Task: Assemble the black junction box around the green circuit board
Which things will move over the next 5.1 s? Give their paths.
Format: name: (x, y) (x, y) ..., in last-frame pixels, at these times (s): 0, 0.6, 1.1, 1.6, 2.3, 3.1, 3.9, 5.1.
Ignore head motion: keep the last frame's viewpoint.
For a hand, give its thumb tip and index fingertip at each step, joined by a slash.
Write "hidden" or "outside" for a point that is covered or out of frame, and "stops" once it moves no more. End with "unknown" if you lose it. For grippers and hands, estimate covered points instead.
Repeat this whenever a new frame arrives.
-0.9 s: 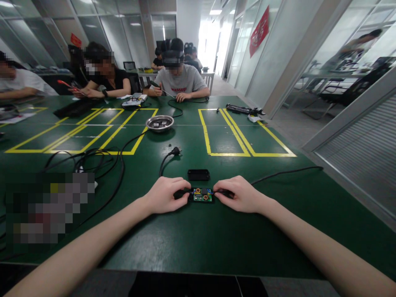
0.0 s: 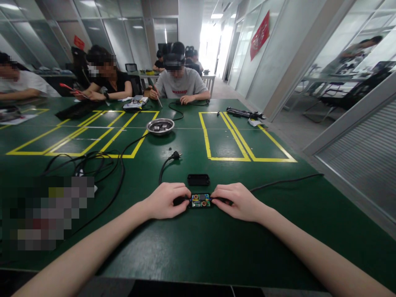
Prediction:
black junction box cover: (199, 180) (199, 180) (199, 180) (199, 180) (199, 180) (198, 182) (198, 181) (200, 192)
left hand: (187, 202)/(189, 202) (185, 202)/(188, 202) (184, 199)/(183, 204) (189, 206)/(183, 204) (192, 203)/(190, 183) (191, 204)/(195, 178) (191, 204)/(194, 174) (192, 202)/(193, 192)
right hand: (213, 201)/(212, 203) (213, 200)/(212, 200) (213, 198)/(214, 202) (217, 199)/(214, 204) (209, 189)/(205, 180) (210, 186)/(208, 186) (209, 186)/(204, 176) (211, 202)/(204, 191)

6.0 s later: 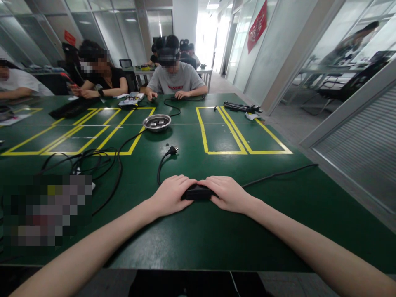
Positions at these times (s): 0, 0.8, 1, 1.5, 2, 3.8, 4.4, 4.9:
green circuit board with attached power cord: hidden hidden hidden hidden hidden (270, 152) (271, 151) (282, 147)
black junction box cover: (197, 191) (198, 195) (196, 193) (197, 191) (199, 191) (275, 150) (269, 154) (269, 154)
black junction box base: (197, 198) (198, 200) (198, 199) (197, 197) (199, 196) hidden hidden (274, 159)
left hand: (194, 199)/(196, 187) (202, 205)/(196, 192) (202, 203)/(196, 191) (199, 201)/(190, 193) (199, 198)/(195, 189) (189, 191)/(196, 183) stops
right hand: (210, 194)/(197, 187) (201, 202)/(199, 192) (205, 199)/(196, 190) (202, 200)/(198, 188) (200, 198)/(199, 190) (279, 144)/(277, 151) (274, 149)/(279, 148) (273, 149)/(284, 144)

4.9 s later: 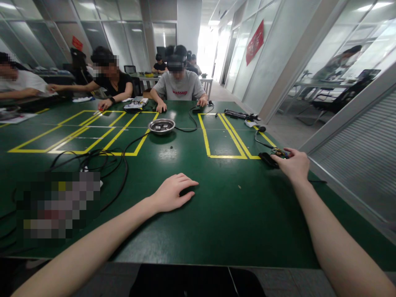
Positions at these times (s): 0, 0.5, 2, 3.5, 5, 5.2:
green circuit board with attached power cord: (280, 153) (262, 159) (205, 194) (200, 189) stops
black junction box cover: (267, 159) (251, 159) (201, 180) (200, 178) (199, 174) (199, 174)
black junction box base: (272, 164) (258, 164) (201, 200) stops
left hand: (193, 192)/(198, 187) (193, 193)/(199, 188) (197, 216)/(199, 183) (196, 198)/(193, 184) (191, 188)/(192, 187) (192, 190)/(192, 186)
right hand: (271, 155)/(281, 151) (250, 163)/(254, 160) (213, 190)/(210, 191) (209, 187)/(208, 190) (207, 192)/(205, 190) (207, 192)/(206, 188)

